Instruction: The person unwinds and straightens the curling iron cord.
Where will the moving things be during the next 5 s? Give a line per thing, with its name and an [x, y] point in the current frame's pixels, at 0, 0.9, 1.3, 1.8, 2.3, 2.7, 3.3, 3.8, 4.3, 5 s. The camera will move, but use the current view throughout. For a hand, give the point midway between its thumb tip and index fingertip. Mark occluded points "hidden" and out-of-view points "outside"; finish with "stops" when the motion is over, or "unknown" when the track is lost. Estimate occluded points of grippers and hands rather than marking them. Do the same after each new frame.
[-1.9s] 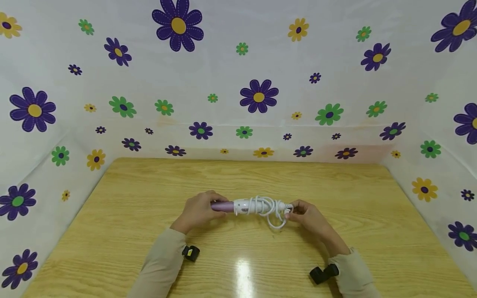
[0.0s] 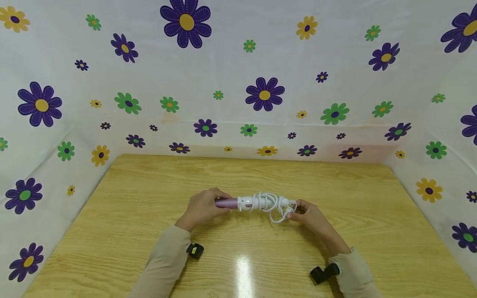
white and purple curling iron with cord: [254, 203] [249, 199] [249, 199] [247, 199] [247, 201] [246, 199] stops
left hand: [233, 204] [228, 200] stops
right hand: [287, 210] [290, 204] [296, 197] [300, 181] [304, 182] [309, 196] [324, 207] [331, 205] [335, 209] [326, 199]

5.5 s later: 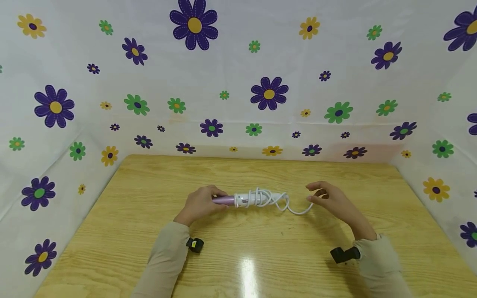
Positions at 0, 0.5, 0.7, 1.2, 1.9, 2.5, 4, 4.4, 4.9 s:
right hand: [306, 191] [290, 190] [287, 192] [284, 194] [289, 201] [291, 208] [299, 181] [303, 187] [313, 201]

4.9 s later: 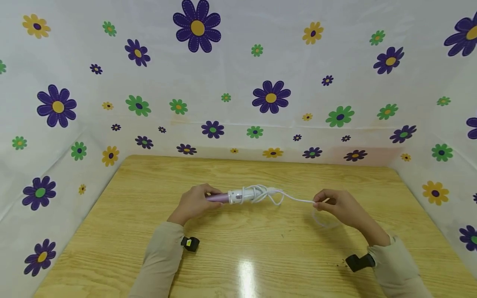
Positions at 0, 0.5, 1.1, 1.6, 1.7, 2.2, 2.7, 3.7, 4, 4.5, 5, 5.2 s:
right hand: [313, 202] [324, 211] [328, 211] [328, 212] [328, 210] [318, 193] [296, 189] [284, 187] [283, 181] [283, 184] [295, 202] [299, 210]

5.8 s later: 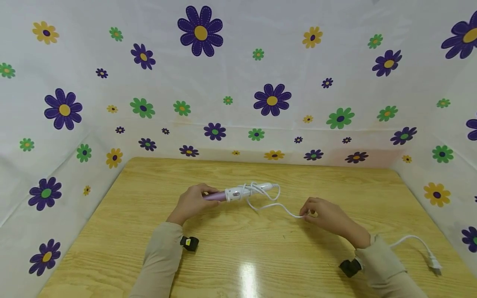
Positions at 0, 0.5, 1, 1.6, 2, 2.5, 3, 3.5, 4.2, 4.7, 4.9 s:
right hand: [300, 215] [300, 215] [294, 203] [284, 186] [277, 183] [276, 182] [277, 180] [283, 174] [293, 199] [295, 210] [294, 212]

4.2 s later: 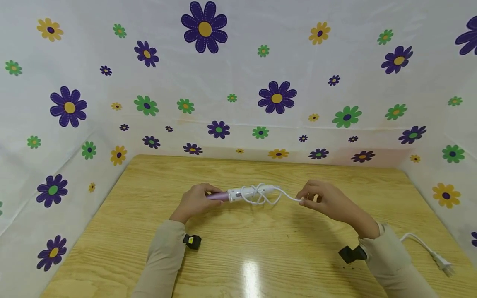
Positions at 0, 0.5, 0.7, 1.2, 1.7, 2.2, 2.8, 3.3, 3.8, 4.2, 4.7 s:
white and purple curling iron with cord: [243, 194] [241, 191] [241, 191] [239, 190] [237, 185] [238, 189] [240, 196] [240, 197] [238, 193] stops
right hand: [298, 199] [299, 210] [298, 211] [298, 209] [300, 203] [303, 189] [311, 171] [312, 167] [332, 191] [334, 209] [325, 210]

